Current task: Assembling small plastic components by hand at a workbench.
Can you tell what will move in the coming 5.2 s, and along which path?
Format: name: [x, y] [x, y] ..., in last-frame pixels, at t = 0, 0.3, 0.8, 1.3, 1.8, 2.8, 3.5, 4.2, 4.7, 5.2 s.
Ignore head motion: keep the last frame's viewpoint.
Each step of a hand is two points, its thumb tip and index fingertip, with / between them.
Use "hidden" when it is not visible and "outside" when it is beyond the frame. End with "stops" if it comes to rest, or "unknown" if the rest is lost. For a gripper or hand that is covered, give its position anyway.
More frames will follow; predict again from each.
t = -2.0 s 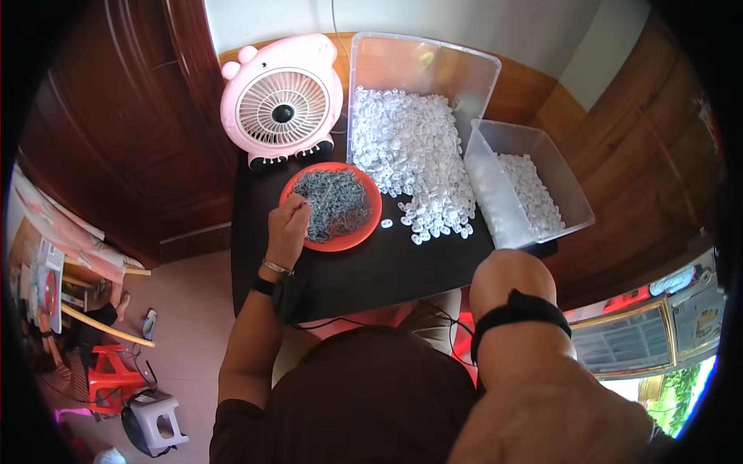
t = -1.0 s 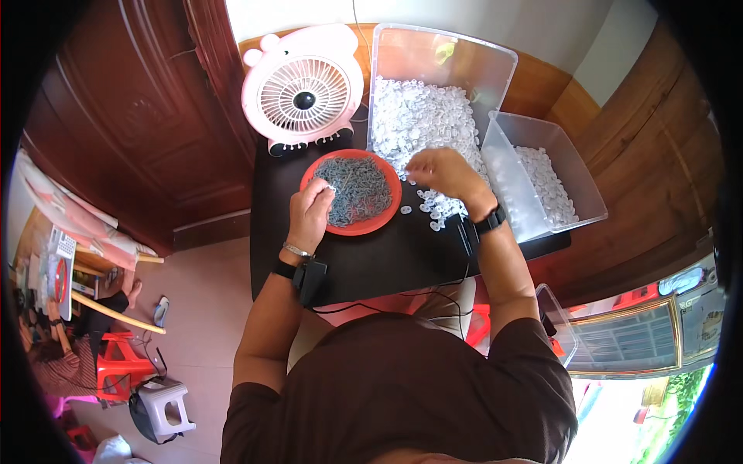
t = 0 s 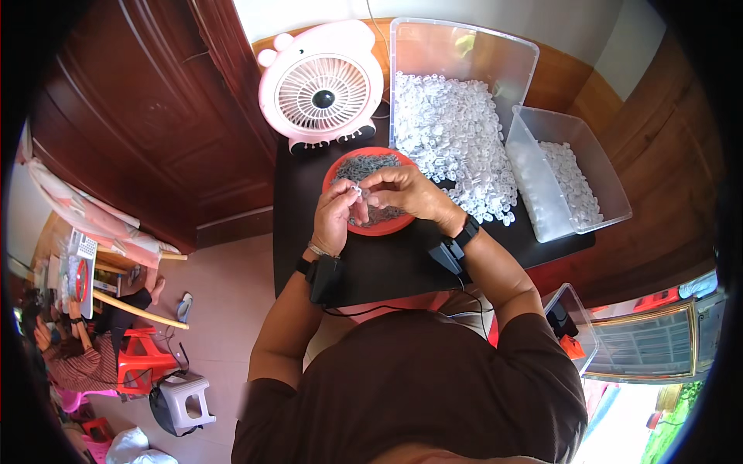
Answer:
small white plastic buckle piece: [354, 189] [361, 193] [366, 194] [365, 195] [363, 190] [365, 199] hidden hidden hidden hidden
small white oval plastic shell: [359, 189] [366, 193] [373, 183] [371, 186] [365, 189] [367, 199] hidden hidden hidden hidden
small white plastic buckle piece: hidden hidden hidden hidden hidden hidden hidden hidden [384, 197] [366, 193]
left hand: [353, 189]/[360, 199] [356, 192]/[363, 203] [365, 196]/[362, 209] [365, 196]/[364, 209] [361, 193]/[369, 202] [356, 193]/[368, 202] [350, 188]/[362, 199] [356, 189]/[364, 201] [375, 197]/[377, 202] [364, 194]/[366, 200]
right hand: [372, 199]/[362, 193] [373, 195]/[367, 191] [379, 182]/[373, 177] [378, 185]/[372, 180] [368, 205]/[363, 188] [363, 208]/[362, 194] [471, 122]/[478, 112] [436, 174]/[440, 173] [387, 193]/[392, 193] [390, 191]/[392, 184]

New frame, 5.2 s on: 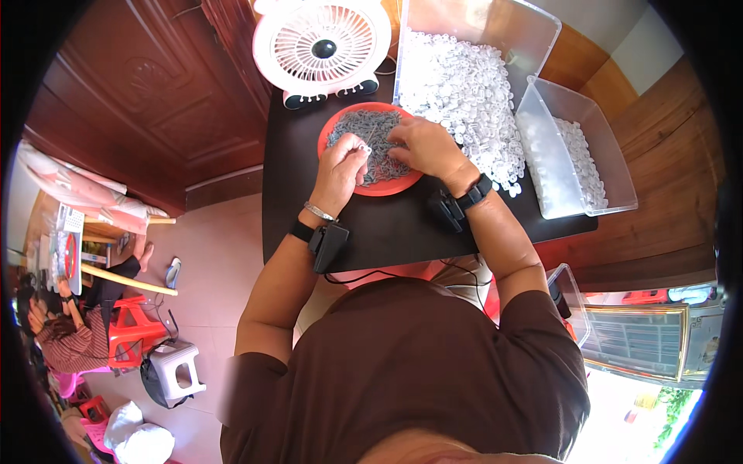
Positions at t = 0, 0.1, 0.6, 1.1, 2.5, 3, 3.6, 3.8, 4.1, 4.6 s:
small white oval plastic shell: hidden hidden hidden hidden hidden [419, 115] [369, 152] [371, 145] [374, 142] [370, 148]
right hand: [392, 149]/[395, 142] [391, 153]/[395, 146] [387, 138]/[388, 140] [377, 133]/[378, 143] [435, 125]/[436, 124] [422, 120]/[421, 113] [377, 150]/[370, 144] [380, 143]/[373, 138] [382, 139]/[376, 135] [378, 150]/[372, 143]

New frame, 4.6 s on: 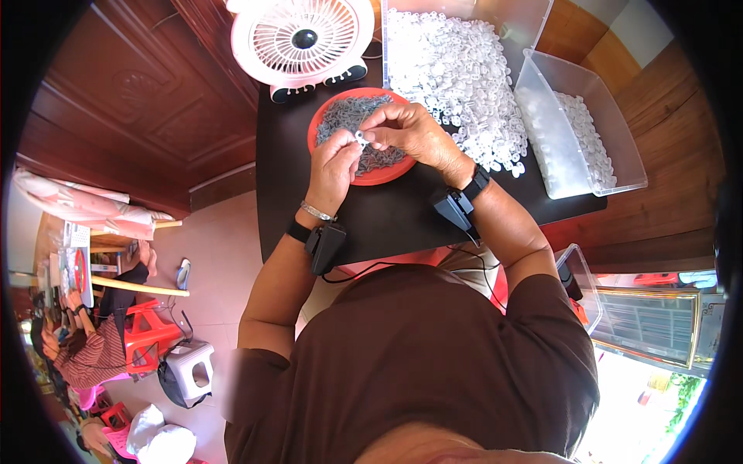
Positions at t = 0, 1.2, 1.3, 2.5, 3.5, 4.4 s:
left hand: [357, 145]/[356, 157] [350, 136]/[360, 151] [350, 137]/[359, 152] [339, 136]/[350, 149] [361, 143]/[378, 155] [366, 148]/[365, 156]
right hand: [370, 138]/[362, 131] [357, 155]/[355, 134] [357, 155]/[355, 135] [467, 112]/[465, 109] [384, 154]/[386, 148] [384, 151]/[381, 144]

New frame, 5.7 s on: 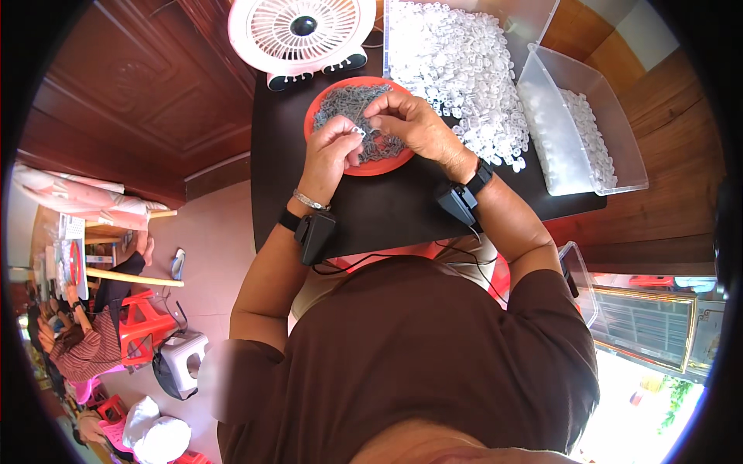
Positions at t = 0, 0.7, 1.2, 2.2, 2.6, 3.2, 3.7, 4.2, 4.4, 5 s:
right hand: [374, 125]/[367, 119] [369, 132]/[372, 132] [369, 120]/[373, 134] [374, 141]/[371, 131] [374, 148]/[374, 142] [376, 134]/[379, 129] [372, 114]/[364, 117] [365, 123]/[361, 128] [365, 125]/[365, 130] [394, 91]/[397, 91]

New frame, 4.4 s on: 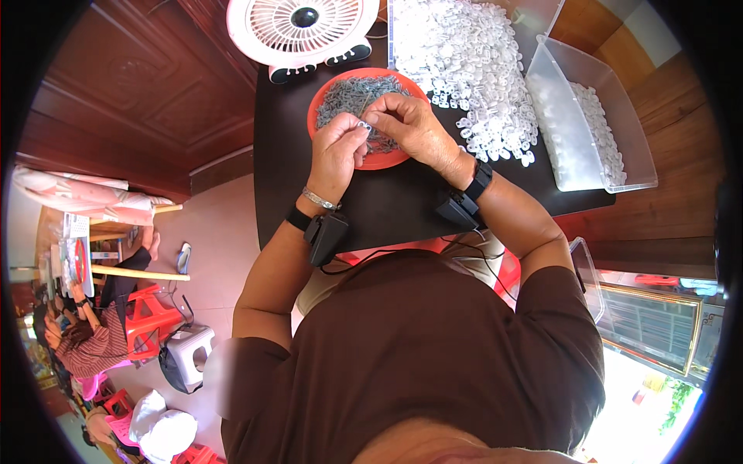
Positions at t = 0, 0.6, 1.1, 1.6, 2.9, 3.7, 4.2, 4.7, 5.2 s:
small white plastic buckle piece: [365, 126] [359, 123] [344, 118] [341, 119] [372, 129] stops
left hand: [364, 129]/[366, 138] [357, 125]/[359, 132] [340, 117]/[344, 127] [335, 118]/[339, 124] [368, 130]/[370, 139] stops
right hand: [370, 117]/[370, 123] [400, 82]/[403, 82] [475, 106]/[482, 99] [473, 102]/[473, 102] [390, 121]/[383, 113] [388, 124]/[382, 114] [389, 123]/[383, 114] [389, 124]/[383, 114] [385, 128]/[380, 120]

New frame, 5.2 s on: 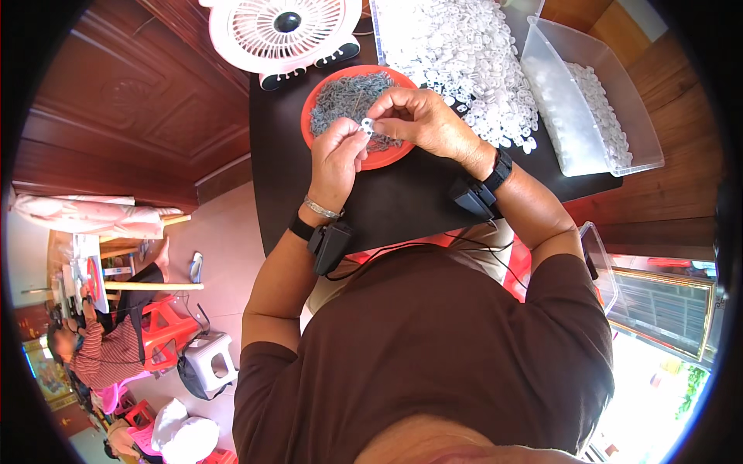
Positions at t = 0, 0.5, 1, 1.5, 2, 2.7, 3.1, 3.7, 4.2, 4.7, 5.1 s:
small white oval plastic shell: [368, 124] [369, 126] [365, 124] [368, 128] [373, 131] [366, 128] [371, 133] stops
right hand: [378, 127]/[371, 119] [372, 143]/[367, 125] [369, 142]/[365, 122] [372, 142]/[361, 127] [377, 147]/[366, 132] [373, 149]/[361, 124] [372, 152]/[369, 131] stops

